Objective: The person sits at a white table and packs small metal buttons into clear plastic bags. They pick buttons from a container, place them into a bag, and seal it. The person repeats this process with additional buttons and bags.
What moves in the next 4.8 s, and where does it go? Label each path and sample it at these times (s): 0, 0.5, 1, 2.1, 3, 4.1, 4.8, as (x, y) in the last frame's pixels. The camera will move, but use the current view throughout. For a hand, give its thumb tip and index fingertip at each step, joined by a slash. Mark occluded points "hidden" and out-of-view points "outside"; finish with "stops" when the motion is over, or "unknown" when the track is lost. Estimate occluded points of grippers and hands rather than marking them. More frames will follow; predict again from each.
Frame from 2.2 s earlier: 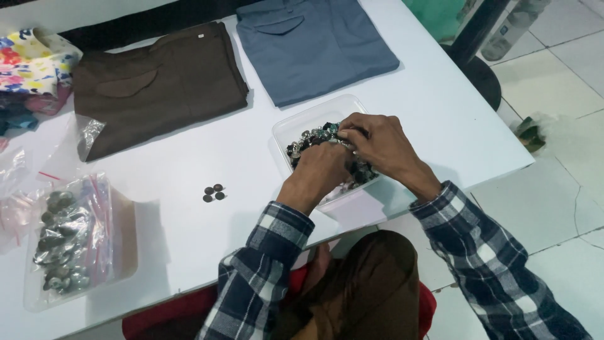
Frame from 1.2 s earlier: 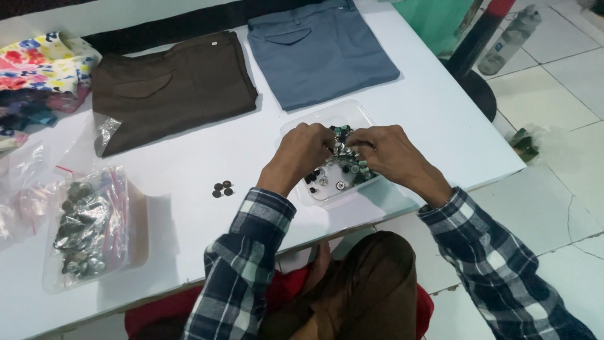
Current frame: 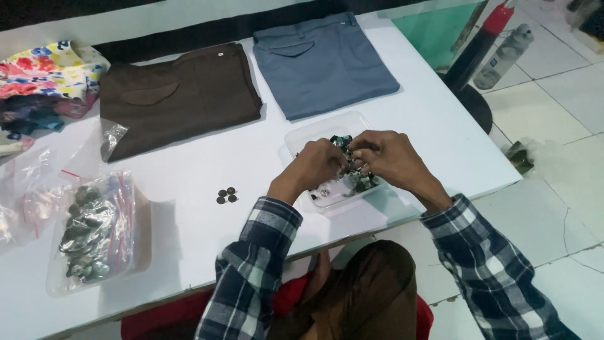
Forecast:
dark round metal button: hidden hidden hidden (230, 226) (217, 210) stops
dark round metal button: hidden (350, 150) (350, 148) (242, 216) (231, 204) stops
left hand: (338, 168)/(346, 165) (337, 155)/(346, 145) (338, 154)/(347, 144) (221, 235)/(219, 228) (204, 220)/(204, 215) (312, 182)/(322, 171) (323, 165)/(329, 154)
right hand: (355, 155)/(348, 148) (354, 154)/(346, 146) (354, 153)/(347, 144) (243, 220)/(236, 214) (230, 210)/(230, 199) (351, 161)/(342, 162) (348, 157)/(348, 160)

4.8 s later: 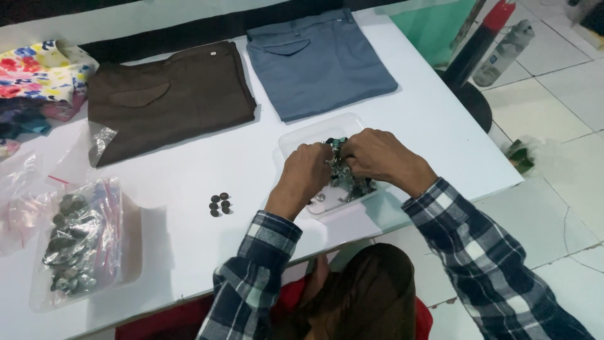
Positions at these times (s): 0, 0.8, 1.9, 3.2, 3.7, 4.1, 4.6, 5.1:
left hand: (324, 170)/(330, 159) (332, 153)/(334, 142) (318, 165)/(326, 163) (342, 176)/(347, 176) (314, 171)/(319, 170) (359, 163)/(358, 168) (358, 162)/(356, 167) (351, 162)/(352, 165)
right hand: (350, 162)/(350, 165) (350, 145)/(342, 137) (352, 167)/(347, 162) (367, 161)/(364, 161) (362, 163)/(358, 168) (380, 155)/(379, 158) (380, 156)/(380, 160) (369, 158)/(369, 155)

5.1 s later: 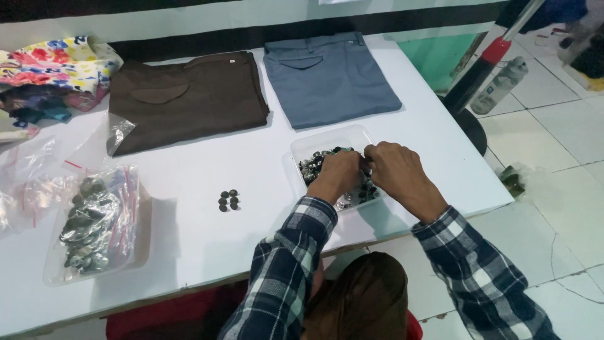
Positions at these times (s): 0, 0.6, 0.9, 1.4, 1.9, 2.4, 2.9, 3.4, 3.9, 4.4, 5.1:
dark round metal button: hidden hidden hidden hidden hidden hidden hidden hidden hidden (357, 155) (319, 172)
left hand: (354, 168)/(355, 171) (353, 159)/(359, 155) (351, 157)/(357, 151) (369, 176)/(372, 174) (366, 178)/(367, 176) (342, 160)/(346, 158) (338, 163)/(345, 154) (343, 171)/(351, 168) (355, 181)/(360, 178) (352, 163)/(353, 146) (307, 177)/(312, 168)
right hand: (373, 164)/(373, 161) (364, 167)/(358, 158) (357, 163)/(351, 154) (376, 150)/(372, 143) (374, 148)/(370, 143) (355, 155)/(349, 148) (351, 162)/(344, 154) (368, 158)/(358, 149) (369, 157)/(358, 151) (361, 162)/(354, 153) (317, 173)/(310, 166)

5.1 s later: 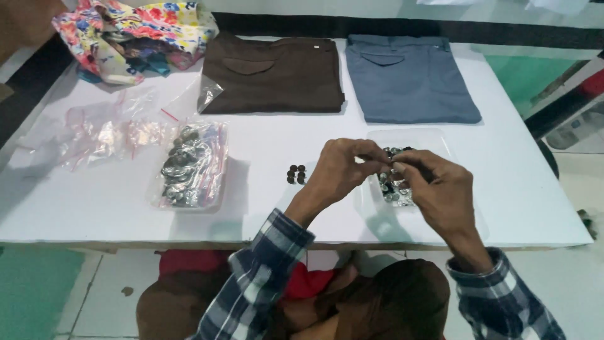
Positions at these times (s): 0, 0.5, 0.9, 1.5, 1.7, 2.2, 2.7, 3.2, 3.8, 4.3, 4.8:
dark round metal button: (386, 165) (282, 193) (287, 184) (284, 185) (285, 184) (288, 185) stops
dark round metal button: (394, 165) (300, 192) (299, 185) stops
left hand: (385, 167)/(393, 159) (281, 195)/(282, 188) (282, 185)/(286, 178) (279, 186)/(282, 177) (279, 187)/(281, 177) (283, 190)/(284, 179) (283, 198)/(280, 183) (141, 261)/(139, 256) (96, 178)/(103, 161) (94, 174)/(90, 174) (79, 176)/(63, 151)
right hand: (398, 165)/(392, 157) (303, 194)/(301, 189) (300, 188)/(300, 182) (301, 188)/(302, 180) (301, 188)/(303, 180) (301, 187)/(302, 180) (305, 182)/(305, 184) (185, 269)/(177, 262) (91, 179)/(102, 148) (114, 177)/(120, 169) (104, 176)/(86, 165)

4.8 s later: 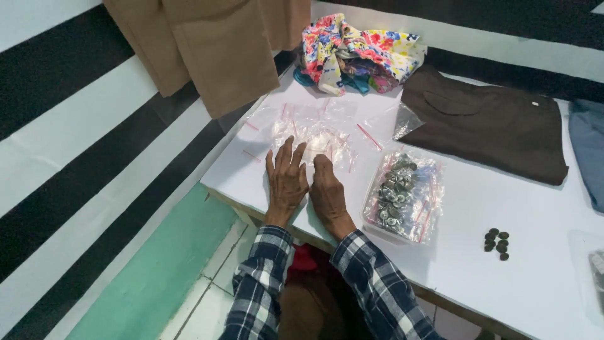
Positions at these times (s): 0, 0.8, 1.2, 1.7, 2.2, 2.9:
small clear zip bag with red seal: hidden (416, 236) (534, 246) (551, 223) (556, 220) (552, 204)
left hand: (302, 166)/(304, 143) (407, 241)/(404, 233) (525, 256)/(514, 252) (559, 226)/(557, 230) (569, 229)/(566, 229) (553, 201)/(538, 208)
right hand: (320, 173)/(314, 160) (455, 225)/(450, 224) (565, 247)/(554, 244) (551, 234)/(553, 217) (577, 229)/(583, 217) (564, 218)/(557, 212)

